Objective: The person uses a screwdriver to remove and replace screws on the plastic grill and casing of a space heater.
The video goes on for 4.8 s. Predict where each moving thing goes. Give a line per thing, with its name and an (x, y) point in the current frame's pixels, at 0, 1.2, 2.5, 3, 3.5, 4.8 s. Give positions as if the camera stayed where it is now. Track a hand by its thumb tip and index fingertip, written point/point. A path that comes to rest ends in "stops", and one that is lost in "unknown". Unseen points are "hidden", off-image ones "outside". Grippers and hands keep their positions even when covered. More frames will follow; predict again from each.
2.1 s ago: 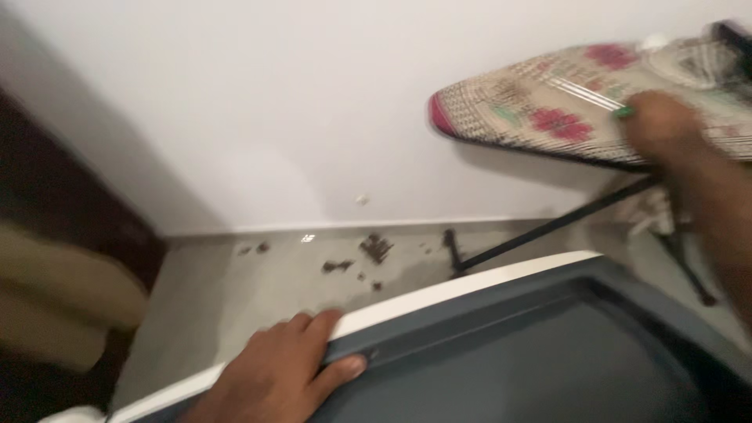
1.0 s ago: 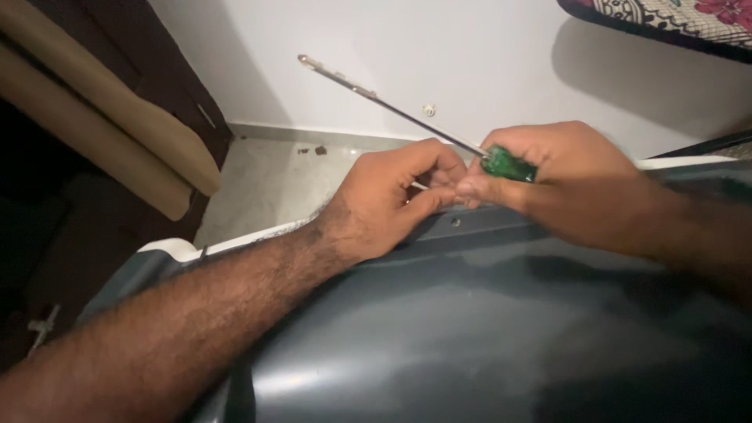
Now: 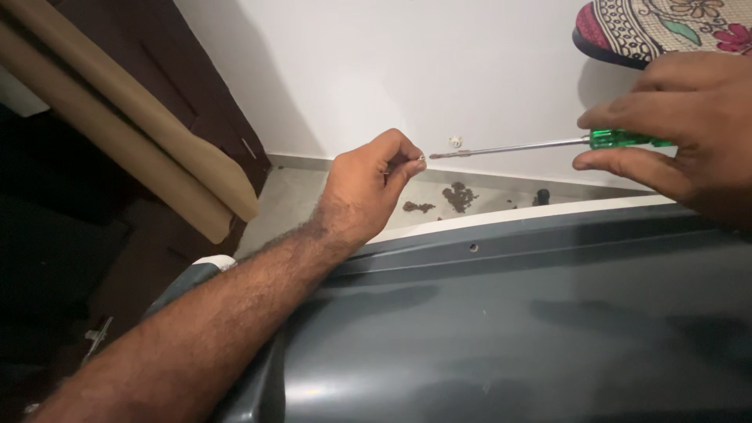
grey plastic space heater: (470, 347) (470, 347) (468, 337) (473, 327) (475, 341) (472, 357)
green-handled screwdriver: (570, 142) (554, 142) (593, 188) (521, 250) (527, 278) (511, 262)
small metal screw: (421, 159) (422, 165) (470, 217) (462, 232) (459, 238) hidden
left hand: (422, 166)/(412, 162) (419, 169)/(412, 168) (463, 229)/(470, 215) (460, 241)/(468, 231) (454, 217)/(451, 210) (502, 290)/(516, 259)
right hand: (589, 172)/(590, 125) (582, 170)/(566, 132) (602, 184)/(599, 161) (534, 288)/(519, 255) (561, 332)/(538, 300) (525, 332)/(548, 271)

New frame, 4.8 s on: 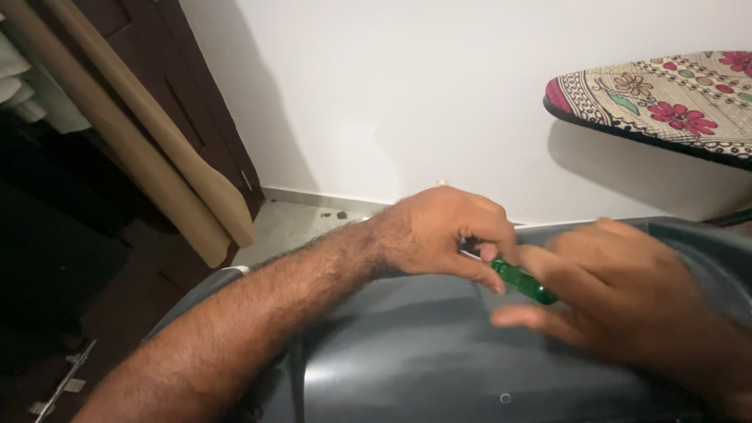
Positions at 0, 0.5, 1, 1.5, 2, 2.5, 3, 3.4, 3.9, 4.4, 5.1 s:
grey plastic space heater: (470, 358) (496, 348) (493, 357) (492, 353) stops
green-handled screwdriver: (503, 270) (497, 275) (494, 290) (489, 289) (495, 281) (488, 291) (491, 288) (486, 284) (482, 285) (492, 284) (500, 286)
left hand: (495, 295)/(507, 268) (480, 292)/(488, 267) (474, 294)/(484, 267) (470, 298)/(489, 276) (471, 287)/(487, 269) (467, 295)/(481, 273) (467, 293)/(475, 266) (468, 288)/(473, 268) (466, 288)/(469, 273) (475, 287)/(481, 272) (480, 290)/(485, 265)
right hand: (516, 331)/(534, 278) (516, 318)/(497, 272) (506, 304)/(485, 287) (504, 304)/(482, 291) (508, 308)/(490, 290) (501, 305)/(485, 291) (495, 303)/(482, 288) (505, 315)/(492, 282) (483, 312)/(482, 284) (487, 309)/(493, 282) (494, 311)/(494, 286)

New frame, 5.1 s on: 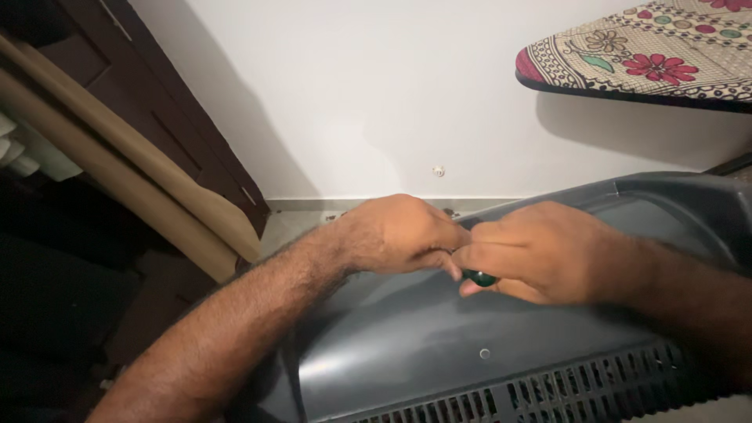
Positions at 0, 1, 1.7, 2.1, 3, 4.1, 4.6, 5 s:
grey plastic space heater: (476, 337) (476, 331) (477, 340) (476, 338) (481, 342) (408, 312) (415, 310) (394, 289)
green-handled screwdriver: (474, 274) (466, 268) (466, 261) (487, 234) (511, 227) hidden (457, 190) (451, 186)
left hand: (459, 279)/(464, 252) (454, 272)/(450, 253) (459, 277)/(456, 255) (443, 231)/(462, 180) (410, 294)/(406, 255) (422, 348)/(377, 247) (437, 400)/(449, 370) (438, 377)/(443, 347)
right hand: (471, 300)/(468, 275) (472, 280)/(457, 271) (465, 298)/(468, 269) (491, 257)/(506, 236) (503, 250)/(501, 223) unknown

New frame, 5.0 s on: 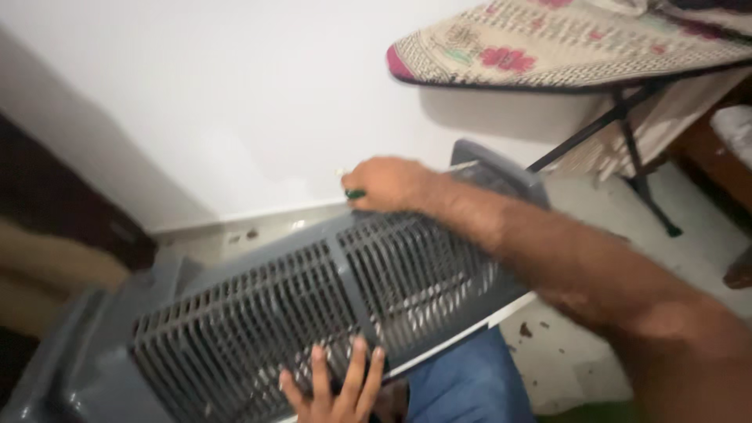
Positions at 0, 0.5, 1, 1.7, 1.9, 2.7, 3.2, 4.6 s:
grey plastic space heater: (317, 305) (359, 270) (382, 255) (402, 245) (363, 236) (321, 297) stops
green-handled screwdriver: (355, 194) (352, 201) outside (541, 18) (521, 75) (419, 364) (417, 365) (471, 347)
left hand: (379, 380)/(376, 349) (331, 288)/(302, 223) (341, 276)/(338, 239) (352, 270)/(351, 238) (387, 251)/(367, 181) (365, 288)/(315, 228) (367, 300)/(312, 233) (365, 304)/(308, 233)
right hand: (355, 207)/(355, 199) (357, 208)/(352, 199) outside (545, 22)/(540, 23) (554, 38)/(552, 10) (403, 358)/(393, 348) (397, 355)/(393, 346) (489, 342)/(497, 337)

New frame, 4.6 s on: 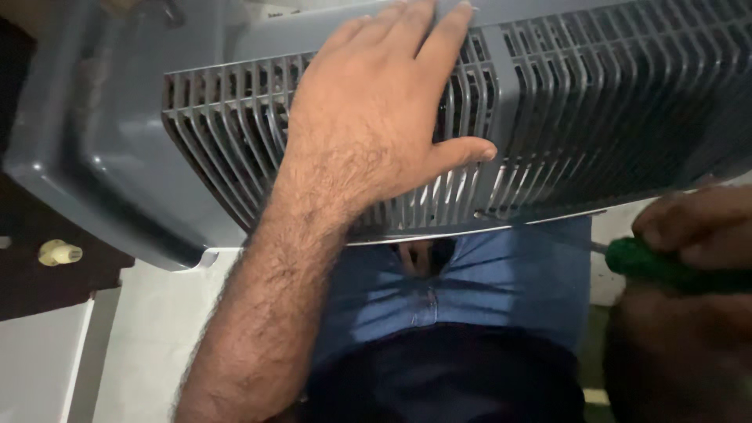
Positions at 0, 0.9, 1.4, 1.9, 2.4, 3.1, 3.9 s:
grey plastic space heater: (441, 123) (442, 129) (437, 123) (440, 128) (448, 123) (450, 109) (453, 107)
green-handled screwdriver: (623, 255) (583, 211) (538, 152) (534, 185) (551, 199) (517, 142) (538, 180)
left hand: (487, 151)/(452, 0) (484, 150)/(442, 7) (489, 155)/(443, 4) (480, 156)/(440, 8) (478, 158)/(443, 7) (496, 196)/(491, 88) (477, 214)/(481, 157)
right hand: (673, 260)/(671, 255) (576, 190)/(579, 176) (461, 164)/(519, 140) (522, 198)/(530, 160) (540, 217)/(512, 145) (456, 176)/(539, 134) (484, 211)/(556, 184)

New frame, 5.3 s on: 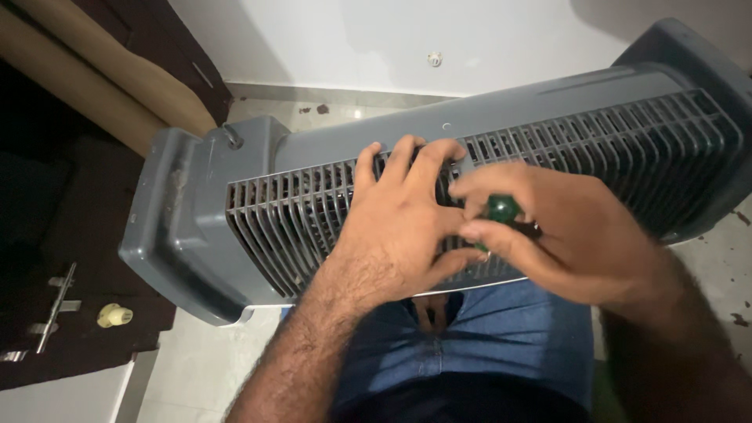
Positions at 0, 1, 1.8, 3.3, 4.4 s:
green-handled screwdriver: (498, 214) (492, 215) (527, 222) (519, 228) (514, 234)
left hand: (481, 268)/(468, 230) (486, 285)/(466, 232) (462, 269)/(462, 238) (455, 276)/(458, 241) (456, 276)/(461, 237)
right hand: (473, 235)/(481, 197) (458, 226)/(496, 219) (517, 180)/(545, 187) (500, 205)/(529, 213) (469, 232)/(508, 232)

